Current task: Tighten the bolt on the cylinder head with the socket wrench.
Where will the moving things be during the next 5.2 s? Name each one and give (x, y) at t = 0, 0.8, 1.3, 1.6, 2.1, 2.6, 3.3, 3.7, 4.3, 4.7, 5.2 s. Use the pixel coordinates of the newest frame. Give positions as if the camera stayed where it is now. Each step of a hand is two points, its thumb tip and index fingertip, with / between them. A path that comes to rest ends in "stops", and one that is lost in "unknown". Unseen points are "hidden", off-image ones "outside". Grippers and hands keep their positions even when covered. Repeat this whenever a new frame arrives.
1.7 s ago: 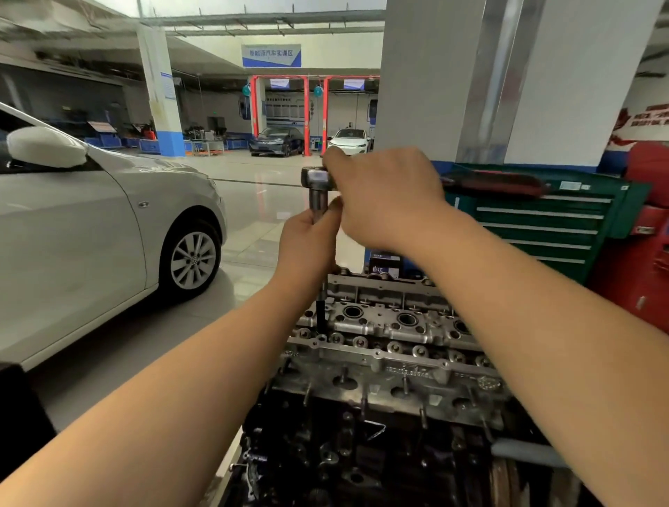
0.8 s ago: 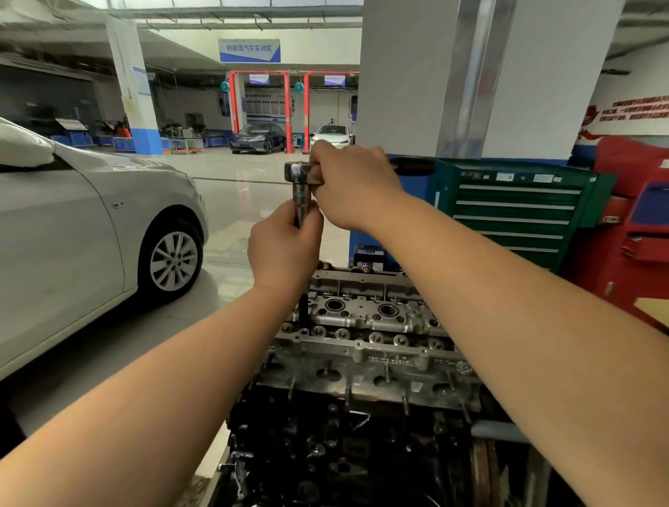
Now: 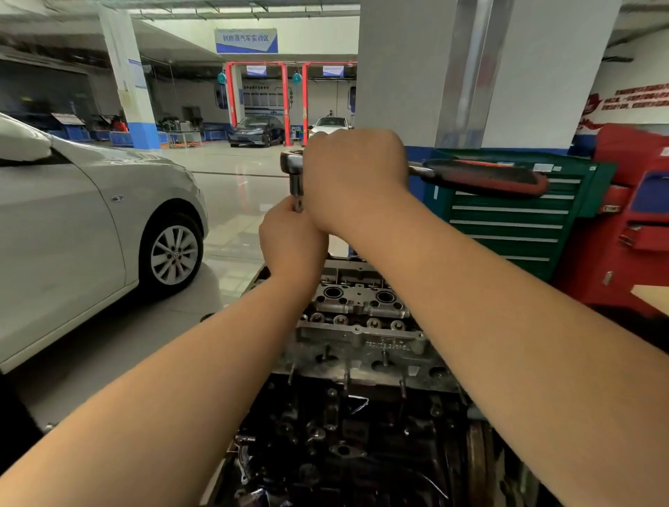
ratchet wrench with red and black handle: (416, 170) (329, 158) (408, 158) (389, 156) (326, 155) (331, 158) (344, 159) (365, 162) (383, 154) (433, 171) (419, 159)
left hand: (307, 221)/(304, 227) (324, 201)/(312, 225) (328, 218)/(314, 244) (327, 206)/(315, 247) (314, 193)/(312, 198) (326, 201)/(318, 207) (312, 200)/(302, 214) (311, 191)/(322, 215) (313, 199)/(298, 231) (315, 205)/(300, 235) (315, 204)/(301, 236)
right hand: (327, 165)/(329, 171) (321, 179)/(298, 169) (322, 163)/(322, 169) (328, 163)/(328, 169) (322, 178)/(297, 154) (324, 172)/(306, 165) (326, 172)/(318, 170) (327, 172)/(317, 165) (323, 172)/(308, 159) (343, 163)/(347, 177) (344, 171)/(343, 175)

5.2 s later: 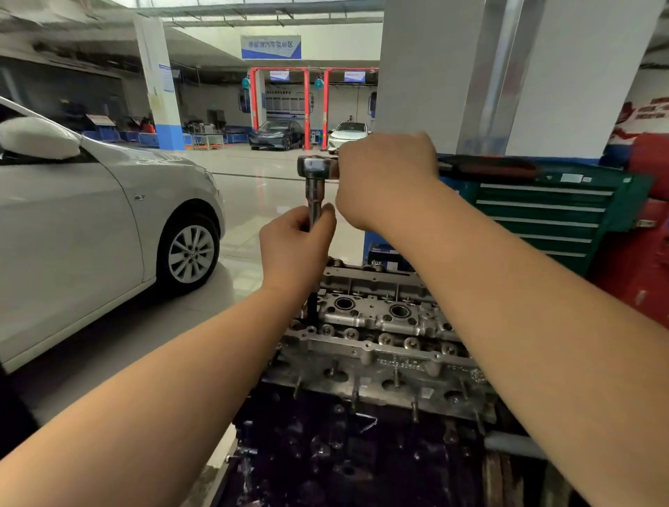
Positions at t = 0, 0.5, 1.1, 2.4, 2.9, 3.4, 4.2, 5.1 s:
ratchet wrench with red and black handle: (441, 167) (388, 166) (348, 166) (412, 165) (356, 166) (341, 169) (369, 164) (433, 176)
left hand: (328, 211)/(312, 244) (325, 211)/(311, 244) (333, 204)/(323, 221) (320, 209)/(311, 243) (328, 214)/(331, 249) (344, 219)/(331, 260) (320, 219)/(319, 252) (325, 214)/(308, 250)
right hand: (360, 178)/(358, 181) (346, 181)/(345, 181) (346, 181)/(337, 183) (351, 170)/(355, 175) (354, 178)/(348, 186) (345, 176)/(324, 183) (349, 176)/(350, 180) (355, 180)/(358, 180)

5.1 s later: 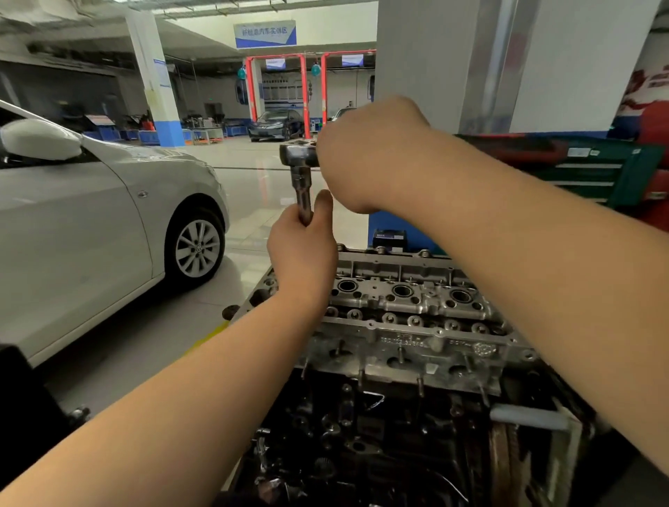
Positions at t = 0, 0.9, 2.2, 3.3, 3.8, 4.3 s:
ratchet wrench with red and black handle: (429, 153) (309, 153) (330, 149) (330, 146) (371, 145) (415, 152)
left hand: (323, 197)/(309, 234) (329, 206)/(325, 227) (339, 207)/(320, 241) (330, 211)/(323, 213) (329, 211)/(331, 224) (333, 203)/(326, 218)
right hand: (351, 161)/(354, 160) (318, 159)/(306, 165) (323, 160)/(326, 164) (312, 164)/(300, 169) (320, 158)/(324, 165) (336, 156)/(346, 162)

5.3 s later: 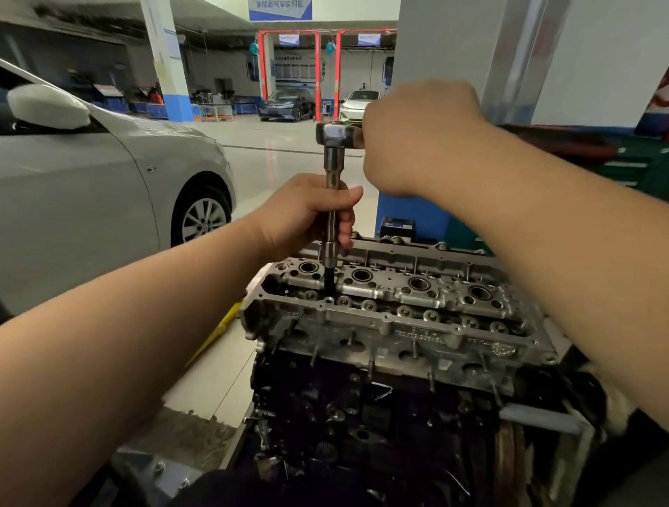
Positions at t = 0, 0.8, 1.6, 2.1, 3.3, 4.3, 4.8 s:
ratchet wrench with red and black handle: (470, 139) (405, 132) (446, 135) (409, 126) (456, 130) (345, 137) (353, 138)
left hand: (358, 197)/(345, 214) (352, 193)/(326, 199) (353, 188)/(346, 193) (349, 190)/(336, 188) (343, 185)/(333, 186) (356, 195)/(345, 204) (357, 190)/(351, 195)
right hand: (387, 142)/(392, 143) (364, 138)/(355, 147) (376, 145)/(377, 150) (362, 143)/(359, 145) (369, 141)/(374, 141) (351, 147)/(325, 151) (352, 147)/(329, 152)

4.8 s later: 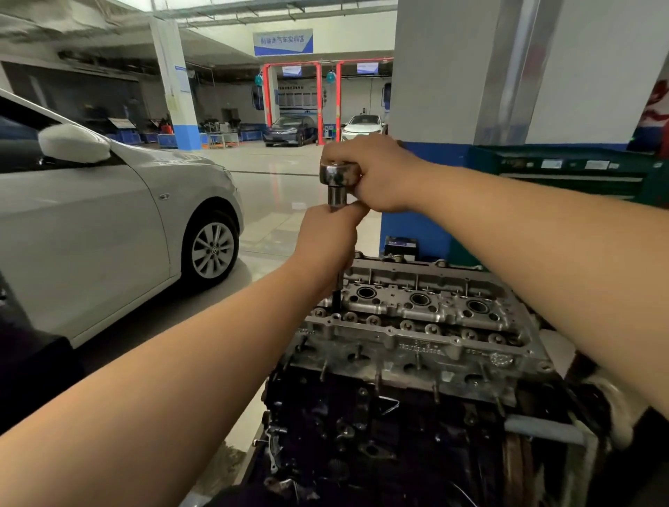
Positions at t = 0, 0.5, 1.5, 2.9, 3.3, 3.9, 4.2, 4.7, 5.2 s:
ratchet wrench with red and black handle: (353, 168) (448, 172) (432, 166) (585, 346) outside outside outside outside (551, 505)
steel extension bar with socket bit: (338, 248) (333, 241) (337, 250) (420, 233) (508, 397) (472, 448) (493, 474) (497, 470) (512, 480)
left hand: (359, 213)/(353, 218) (350, 212)/(337, 227) (348, 217)/(342, 239) (485, 250)/(416, 250) (580, 443)/(505, 427) (489, 473)/(518, 438) (515, 488)/(532, 470) (495, 469)/(493, 492) (514, 482)/(512, 504)
right hand: (353, 176)/(333, 181) (361, 178)/(346, 156) (356, 176)/(375, 181) (537, 188)/(502, 223) (664, 422)/(602, 388) (560, 414)/(513, 380) (537, 428)/(512, 413) (531, 431)/(527, 418) (543, 436)/(553, 428)

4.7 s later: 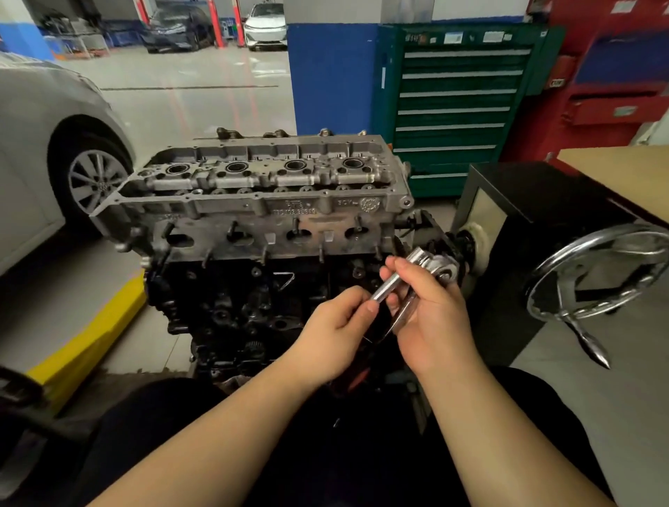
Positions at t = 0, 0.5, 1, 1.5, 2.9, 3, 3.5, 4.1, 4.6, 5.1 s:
ratchet wrench with red and black handle: (397, 324) (407, 313) (401, 316) (405, 308) (337, 325) (347, 337) (351, 396) (337, 459) (351, 461) (372, 428)
steel extension bar with socket bit: (371, 303) (380, 305) (368, 310) (385, 284) (374, 331) (376, 343) (381, 343) (362, 371) (373, 378) (393, 367)
left hand: (372, 304)/(369, 321) (383, 307)/(381, 324) (377, 311)/(379, 314) (344, 317)/(353, 277) (379, 359)/(353, 326) (387, 370)/(365, 336) (403, 382)/(396, 347) (396, 415)/(396, 419) (396, 420)/(383, 423) (359, 465)/(357, 472)
right hand: (395, 262)/(397, 256) (401, 261)/(411, 254) (395, 265)/(398, 261) (447, 239)/(443, 236) (414, 252)/(388, 267) (415, 253)/(395, 274) (407, 251)/(397, 278) (329, 292)/(349, 321) (355, 298)/(381, 324) (392, 308)/(401, 328)

